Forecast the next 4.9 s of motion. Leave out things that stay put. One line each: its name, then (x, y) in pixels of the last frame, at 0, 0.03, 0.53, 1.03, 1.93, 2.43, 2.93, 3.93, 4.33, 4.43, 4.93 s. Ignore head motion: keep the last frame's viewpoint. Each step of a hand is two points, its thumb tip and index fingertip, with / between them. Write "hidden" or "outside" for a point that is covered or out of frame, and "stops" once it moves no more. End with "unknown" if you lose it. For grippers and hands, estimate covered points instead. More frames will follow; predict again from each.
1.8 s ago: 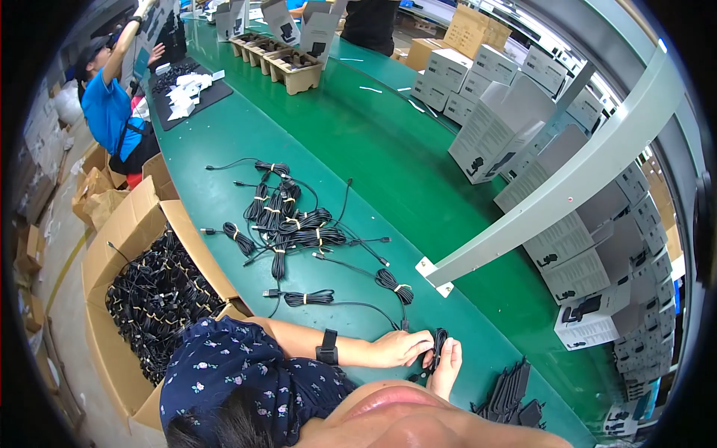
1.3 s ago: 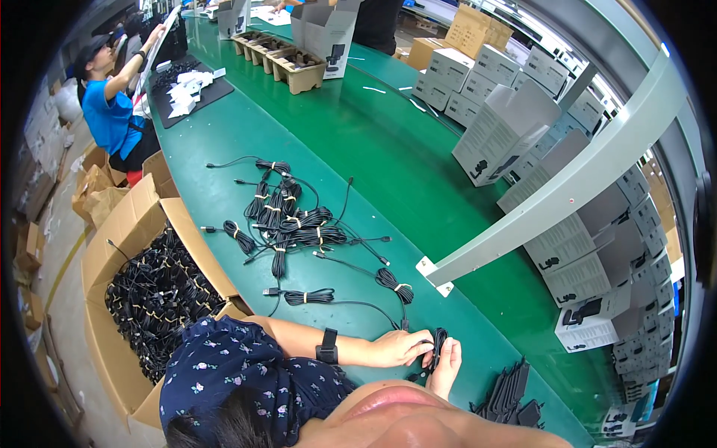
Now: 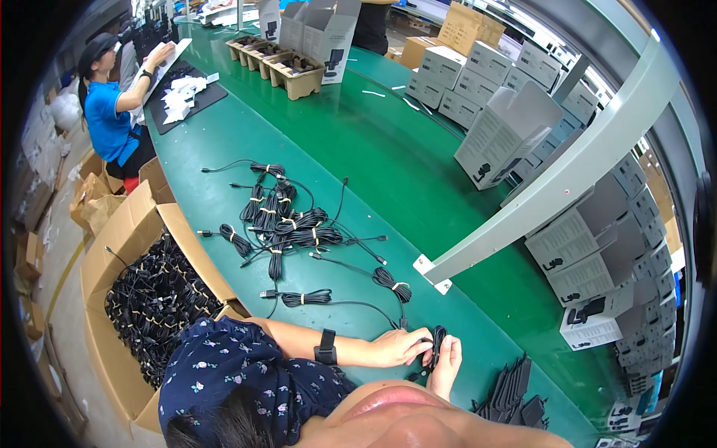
right hand: (451, 338)/(441, 341) (451, 338)/(441, 342) (450, 337)/(441, 341) (451, 337)/(442, 341) (438, 334)/(432, 334) (436, 333)/(430, 334) (446, 339)/(439, 341) unknown

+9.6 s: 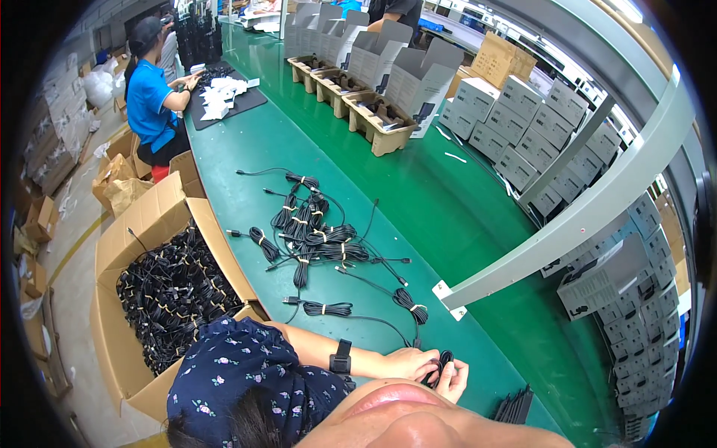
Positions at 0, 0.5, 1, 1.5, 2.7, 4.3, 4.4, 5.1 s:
coiled black USB cable with tan tie: (443, 365) (443, 366) (442, 365) (444, 365) (451, 361) (468, 369) (468, 370) (451, 365)
right hand: (450, 363)/(450, 362) (449, 364)/(449, 363) (448, 364)/(449, 363) (448, 364)/(451, 360) (455, 364)/(460, 352) (481, 368)/(476, 362) (482, 368)/(477, 362) (457, 368)/(456, 362)

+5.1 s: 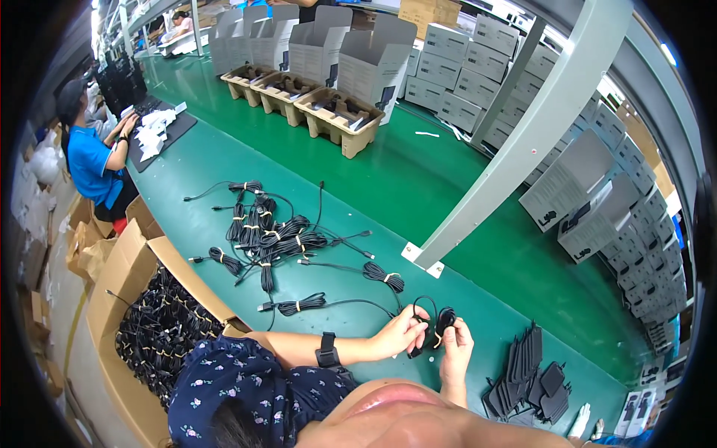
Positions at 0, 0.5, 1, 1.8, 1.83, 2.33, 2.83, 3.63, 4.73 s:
coiled black USB cable with tan tie: (444, 325) (466, 325) (464, 325) (436, 329) (436, 330) (439, 330) (452, 326) (450, 316) (440, 343)
left hand: (426, 323)/(428, 320) (433, 337)/(431, 337) (437, 348)/(435, 341) (433, 340)/(430, 328) (433, 339)/(430, 327) (428, 321)/(427, 315) (432, 333)/(431, 332) (424, 331)/(425, 338) (404, 261)/(417, 262)
right hand: (450, 327)/(447, 321) (486, 323)/(471, 312) (482, 321)/(468, 312) (439, 330)/(438, 327) (440, 330)/(437, 327) (447, 329)/(442, 325) (464, 324)/(456, 319) (467, 318)/(455, 308) (438, 357)/(442, 344)

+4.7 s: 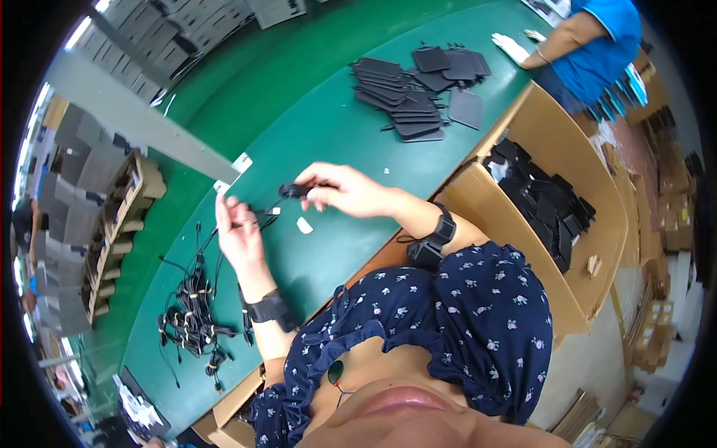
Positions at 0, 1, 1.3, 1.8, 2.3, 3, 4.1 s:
coiled black USB cable with tan tie: (296, 192) (300, 189) (301, 183) (309, 161) (308, 166) (315, 192) (289, 199)
left hand: (219, 205)/(226, 190) (311, 190)/(305, 184) (313, 188)/(302, 181) (303, 187)/(297, 177) (294, 185)/(301, 178) (325, 191)/(323, 191) (269, 186)/(272, 188)
right hand: (311, 196)/(298, 189) (301, 179)/(293, 166) (298, 183)/(288, 168) (306, 151)/(304, 143) (309, 147)/(308, 146) (291, 193)/(283, 189) (296, 206)/(282, 189)

